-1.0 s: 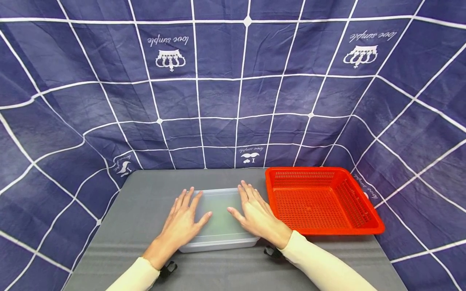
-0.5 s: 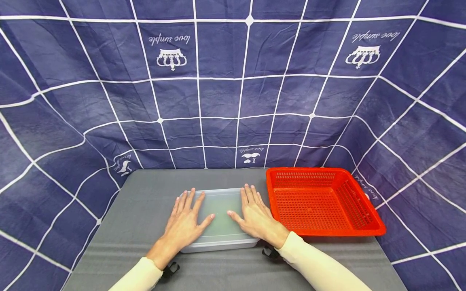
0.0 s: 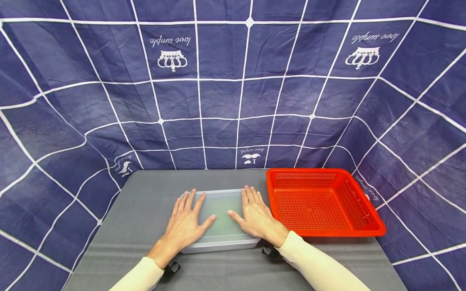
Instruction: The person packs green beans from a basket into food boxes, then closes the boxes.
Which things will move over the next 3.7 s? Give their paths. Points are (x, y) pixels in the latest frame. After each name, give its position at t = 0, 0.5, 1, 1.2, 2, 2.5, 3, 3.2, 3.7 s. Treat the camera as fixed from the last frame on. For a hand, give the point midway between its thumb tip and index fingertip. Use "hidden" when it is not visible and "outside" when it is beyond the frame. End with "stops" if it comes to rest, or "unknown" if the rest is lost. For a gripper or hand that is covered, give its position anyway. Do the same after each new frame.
right hand: (234, 202) (235, 201) (238, 206) (238, 209) (239, 210) (238, 210) (238, 210) (239, 210) (239, 206)

